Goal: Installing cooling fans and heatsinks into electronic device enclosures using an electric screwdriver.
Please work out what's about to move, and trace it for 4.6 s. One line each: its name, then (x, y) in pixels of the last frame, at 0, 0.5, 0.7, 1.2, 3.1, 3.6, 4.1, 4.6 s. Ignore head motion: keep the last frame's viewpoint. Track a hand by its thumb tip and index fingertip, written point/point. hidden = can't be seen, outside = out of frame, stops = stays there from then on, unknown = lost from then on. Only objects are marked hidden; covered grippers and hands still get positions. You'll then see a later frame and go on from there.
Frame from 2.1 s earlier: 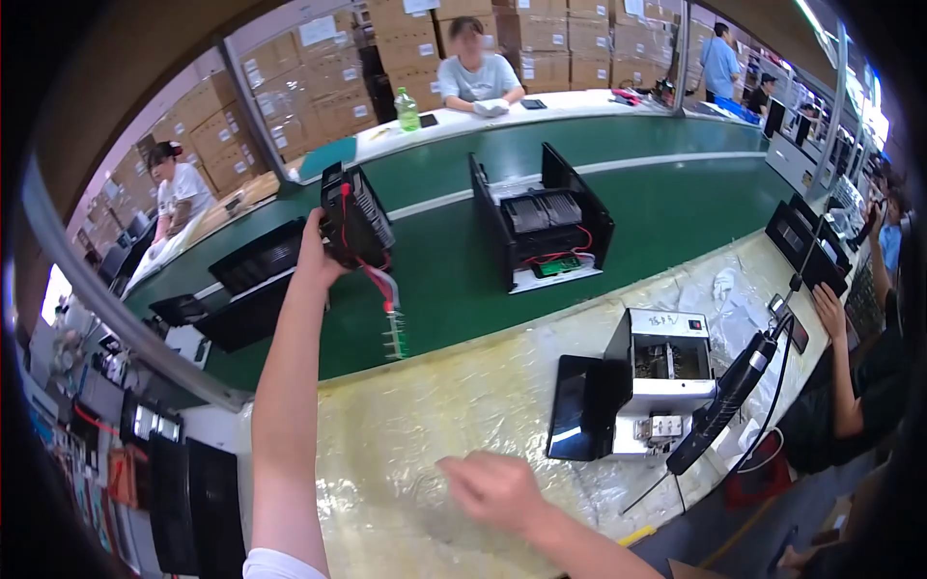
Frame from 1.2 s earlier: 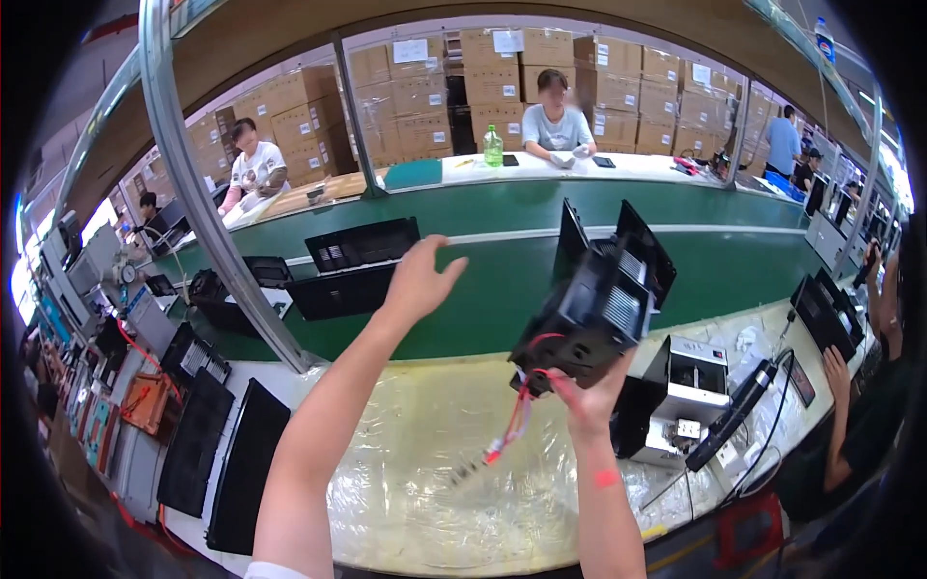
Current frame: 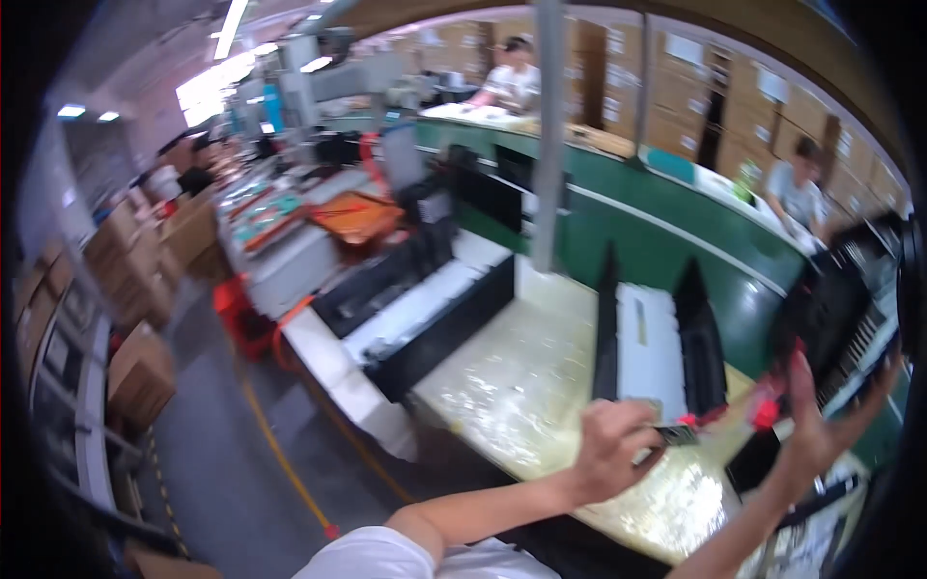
black fan and heatsink assembly: (843, 318) (822, 349) (677, 325) (643, 311) (653, 394) stops
black and white enclosure: (652, 347) (647, 411) stops
black electric screwdriver: (818, 501) (818, 501) (818, 501) hidden hidden hidden (834, 507) (842, 502)
wired green circuit board: (672, 433) (686, 480) (626, 444) (659, 416) (622, 488) (583, 493) (568, 473) (599, 474)
left hand: (663, 445)/(659, 431) (673, 506)/(688, 475) (621, 466)/(625, 442) (644, 442)/(649, 414) (611, 505)/(623, 487) (564, 509)/(581, 493) (553, 491)/(568, 473) (589, 496)/(600, 479)
right hand: (819, 356)/(891, 340) (806, 412)/(868, 328) (700, 381)/(699, 289) (681, 359)/(659, 294) unknown

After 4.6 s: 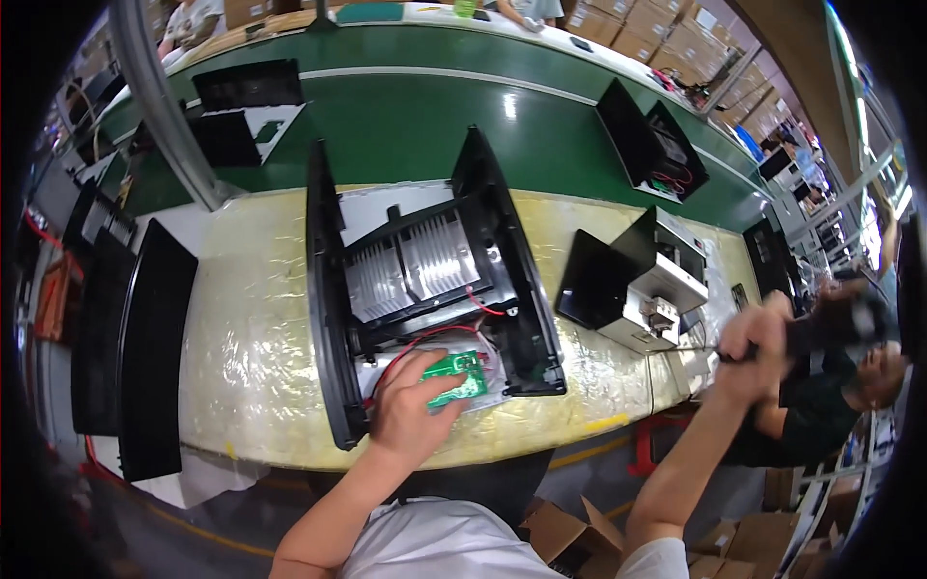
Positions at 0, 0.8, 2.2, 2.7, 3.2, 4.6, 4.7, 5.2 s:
black electric screwdriver: (811, 330) (659, 316) (621, 290) (778, 292) (831, 375) (711, 187) (702, 189) (764, 261)
wired green circuit board: (455, 376) (473, 381) (456, 383) (451, 377) (454, 341) stops
left hand: (461, 404)/(458, 382) (484, 404)/(480, 383) (459, 403)/(458, 383) (438, 404)/(439, 381) (440, 445)/(431, 402) (407, 432)/(399, 392) (410, 431)/(400, 391) (445, 413)/(430, 376)
right hand: (776, 316)/(770, 321) (508, 317)/(584, 240) (507, 314)/(564, 253) (731, 272)/(770, 243) (817, 329)/(796, 346) (666, 196)/(689, 158) (657, 204)/(680, 162) (766, 262)/(781, 203)

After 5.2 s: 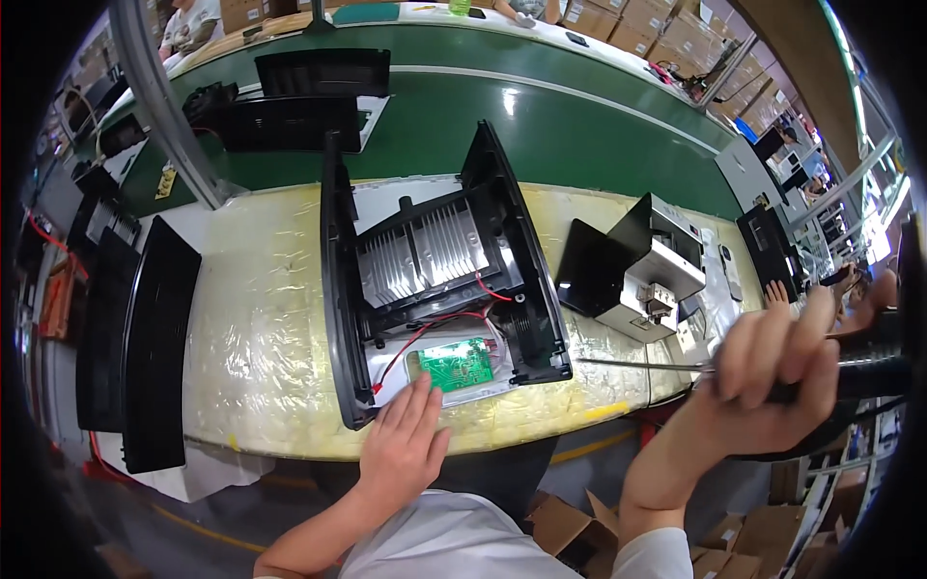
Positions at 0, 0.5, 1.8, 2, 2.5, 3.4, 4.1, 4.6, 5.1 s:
black electric screwdriver: (826, 376) (568, 265) (569, 52) (867, 285) (799, 240) (821, 362) (828, 456) (759, 374) (714, 370)
left hand: (443, 433)/(434, 393) (450, 414)/(440, 376) (418, 403)/(416, 367) (423, 418)/(424, 388) (438, 432)/(440, 401) (546, 431)/(556, 414) (585, 439)/(595, 418) (524, 428)/(511, 384) (516, 428)/(507, 389)
right hand: (827, 344)/(856, 263) (442, 287)/(511, 198) (489, 218)/(562, 90) (829, 263)/(843, 218) (744, 248)/(776, 194) (766, 346)/(806, 295) (795, 478)/(870, 383) (594, 371)/(646, 296) (550, 373)/(620, 305)

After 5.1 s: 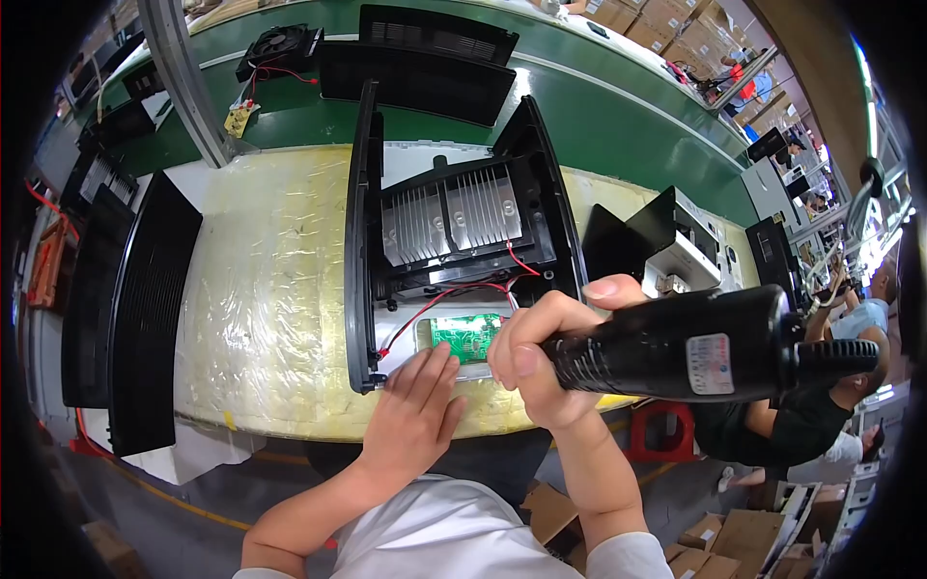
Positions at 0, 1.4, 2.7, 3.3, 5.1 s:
black fan and heatsink assembly: (456, 219) (427, 228) (444, 247) (620, 65) (724, 154)
black and white enclosure: (461, 253) (461, 253) (427, 229) (633, 42) (704, 151)
black electric screwdriver: (666, 350) (668, 290) stops
black and white enclosure: (424, 68) (424, 68) (424, 68) (424, 68) (323, 234)
left hand: (459, 403)/(454, 362) (378, 265)/(410, 152) (404, 277)/(416, 169) (546, 129)/(503, 35) (220, 168)/(231, 163)
right hand: (505, 341)/(582, 282) (546, 306)/(588, 269) (519, 263)/(519, 231) (679, 112)/(674, 80) (392, 155)/(403, 134)

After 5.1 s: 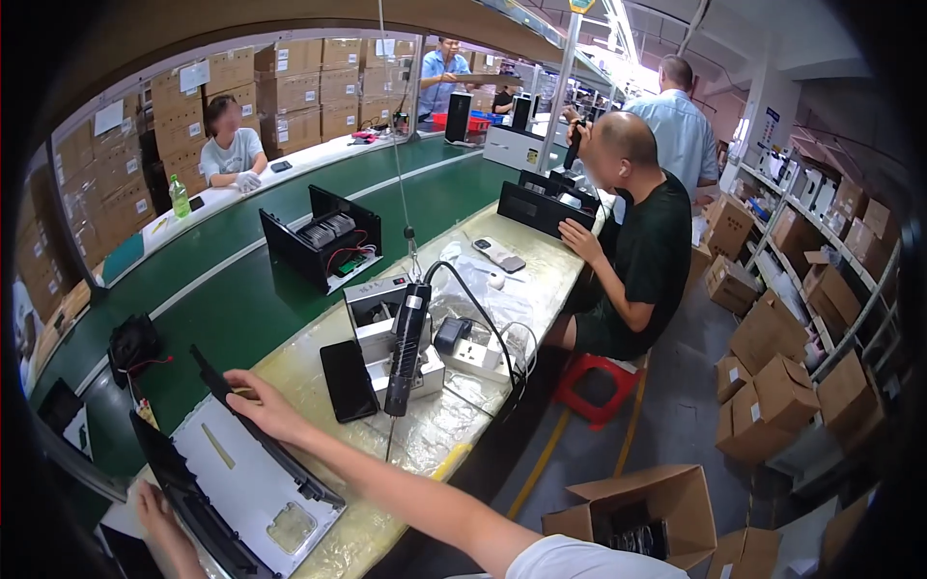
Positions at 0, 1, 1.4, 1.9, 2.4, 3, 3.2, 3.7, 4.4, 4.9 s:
black and white enclosure: (239, 485) (233, 460) (241, 458) (245, 461) (237, 454) (236, 450) (238, 452) (280, 459) (218, 462) (212, 450)
black fan and heatsink assembly: (135, 345) (135, 345) (135, 345) (135, 345) (135, 345) (135, 345) (135, 345) (135, 345) (165, 342) (149, 315)
wired green circuit board: (146, 414) (146, 414) (146, 414) (146, 414) (146, 414) (146, 414) (146, 414) (146, 414) (146, 414) (198, 368)
left hand: (143, 487)/(147, 478) (171, 459)/(183, 445) (206, 483)/(216, 465) (269, 457)/(274, 441) (314, 419)/(317, 405) (361, 401)/(361, 387) (376, 396)/(376, 381) (241, 487)/(225, 475) (160, 358)/(151, 302) (146, 330)/(128, 295)
right hand: (227, 397)/(223, 374) (254, 417)/(246, 409) (260, 419)/(251, 409) (260, 419)/(252, 412) (253, 412)/(248, 407) (252, 413)/(246, 406) (256, 413)/(249, 406) (304, 398)/(290, 372) (247, 506)/(231, 459) (238, 481)/(229, 440)

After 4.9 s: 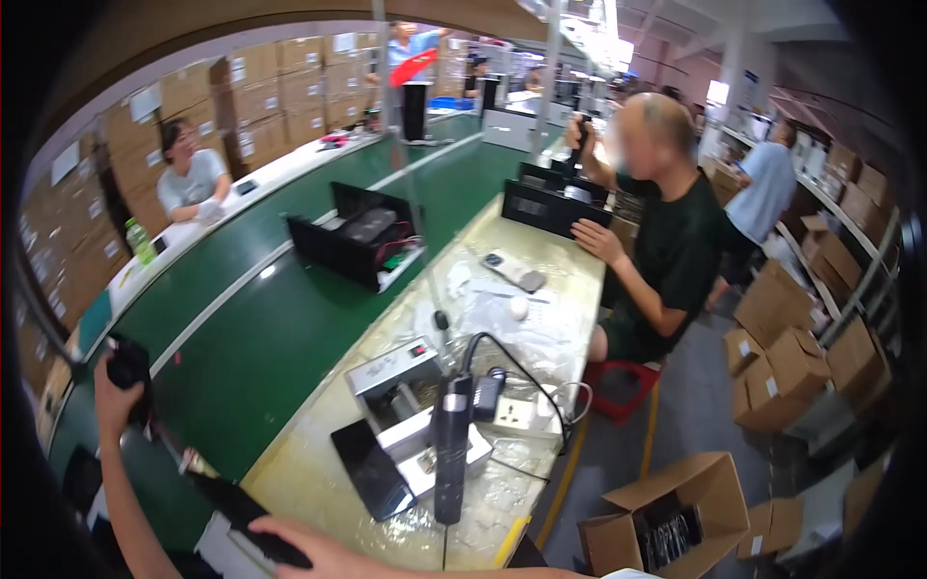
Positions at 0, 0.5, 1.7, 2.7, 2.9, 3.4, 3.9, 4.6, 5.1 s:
black electric screwdriver: (452, 446) (452, 446) (452, 446) (452, 446) (452, 446) (535, 325) (726, 256) (609, 253) (728, 346)
black and white enclosure: (239, 538) outside stops
black fan and heatsink assembly: (130, 376) hidden hidden outside outside outside stops
wired green circuit board: (198, 466) (292, 563) (296, 526) (418, 541) (423, 545) (455, 538) (449, 567) (431, 574) (441, 530)
right hand: (277, 568)/(253, 522) (190, 323)/(196, 229) unknown

